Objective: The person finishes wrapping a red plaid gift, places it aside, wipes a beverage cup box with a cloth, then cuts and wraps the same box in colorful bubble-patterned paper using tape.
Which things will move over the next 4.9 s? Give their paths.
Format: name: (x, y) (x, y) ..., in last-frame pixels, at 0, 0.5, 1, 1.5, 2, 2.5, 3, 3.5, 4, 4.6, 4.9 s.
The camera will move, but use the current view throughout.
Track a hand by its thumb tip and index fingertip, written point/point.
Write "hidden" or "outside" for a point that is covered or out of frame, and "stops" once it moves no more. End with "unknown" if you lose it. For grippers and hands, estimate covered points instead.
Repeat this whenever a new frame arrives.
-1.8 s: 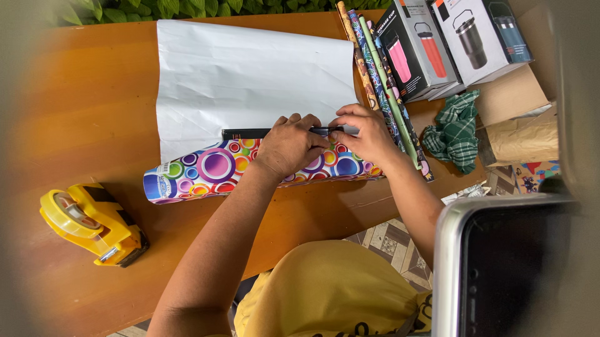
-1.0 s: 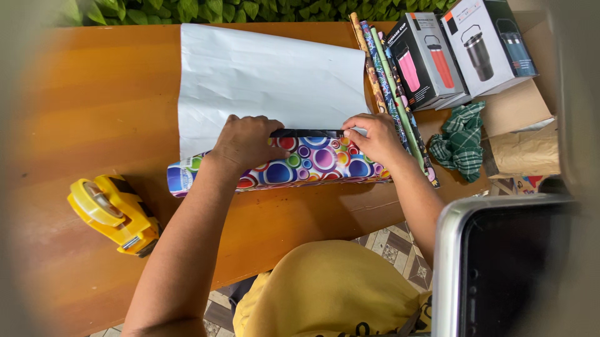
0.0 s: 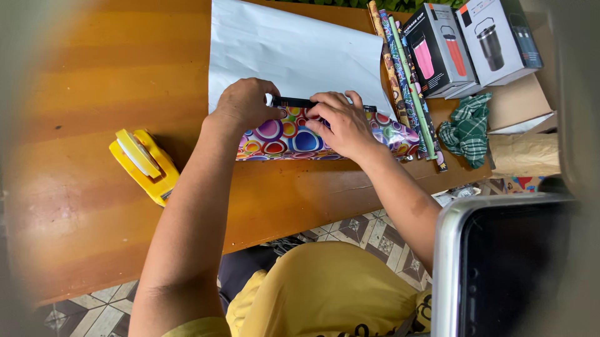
bubble-patterned wrapping paper sheet: (300, 84) (300, 86) (309, 70) stops
piece of clear tape: hidden hidden hidden hidden (272, 161) (273, 164) (286, 159) (306, 161) (326, 160) stops
left hand: (284, 119)/(277, 100) (231, 130)/(227, 111) (241, 176)/(219, 108) (242, 160)/(192, 106) (243, 161)/(192, 108) (244, 163)/(195, 108) (241, 156)/(192, 107) (314, 166)/(318, 147) (322, 163)/(319, 164) (318, 163)/(317, 168) (318, 165)/(316, 168)
right hand: (316, 125)/(314, 118) (304, 121)/(305, 113) (267, 151)/(263, 153) (266, 150)/(267, 156) (276, 161)/(275, 168) (276, 164)/(277, 170) (298, 156)/(289, 164) (343, 156)/(325, 158) (337, 160)/(328, 150) (345, 159)/(327, 146) (333, 155)/(330, 150)

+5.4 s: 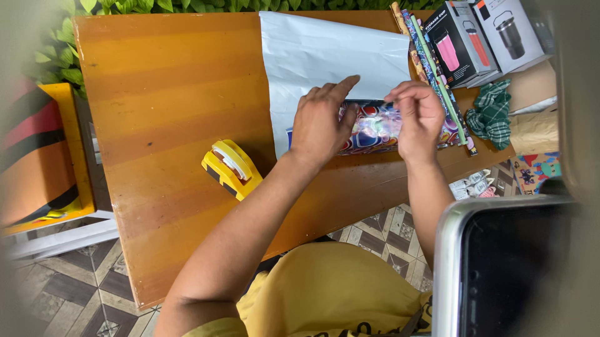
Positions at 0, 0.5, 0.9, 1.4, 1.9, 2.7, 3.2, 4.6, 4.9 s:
piece of clear tape: (389, 99) (366, 117) (346, 119) (334, 121) (325, 124) (327, 125) (327, 126) hidden hidden
left hand: (352, 109)/(358, 87) (330, 125)/(315, 100) (322, 136)/(322, 118) (324, 138)/(325, 119) (323, 138)/(322, 118) (324, 138)/(323, 120) (324, 137)/(322, 121) (320, 134)/(317, 118) (316, 132)/(312, 114)
right hand: (405, 94)/(403, 95) (372, 117)/(373, 116) (353, 117)/(352, 117) (336, 122)/(339, 122) (328, 125)/(332, 118) (332, 133)/(330, 117) (330, 125)/(327, 116) (334, 133)/(332, 122) (332, 150)/(332, 132)

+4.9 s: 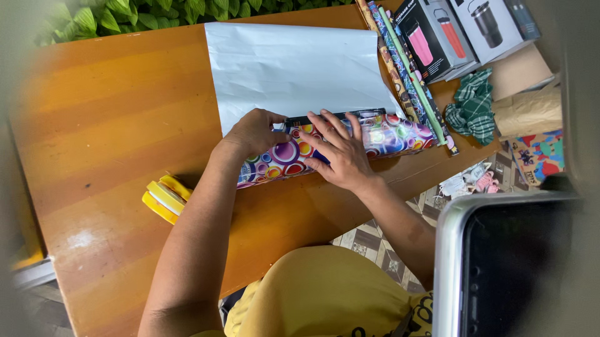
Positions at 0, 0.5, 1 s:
bubble-patterned wrapping paper sheet: (307, 98) (304, 115) (307, 116)
left hand: (288, 142)/(284, 123) (298, 161)/(294, 137) (301, 181)/(294, 152)
right hand: (305, 161)/(304, 142) (319, 181)/(313, 163) (319, 180)/(313, 161)

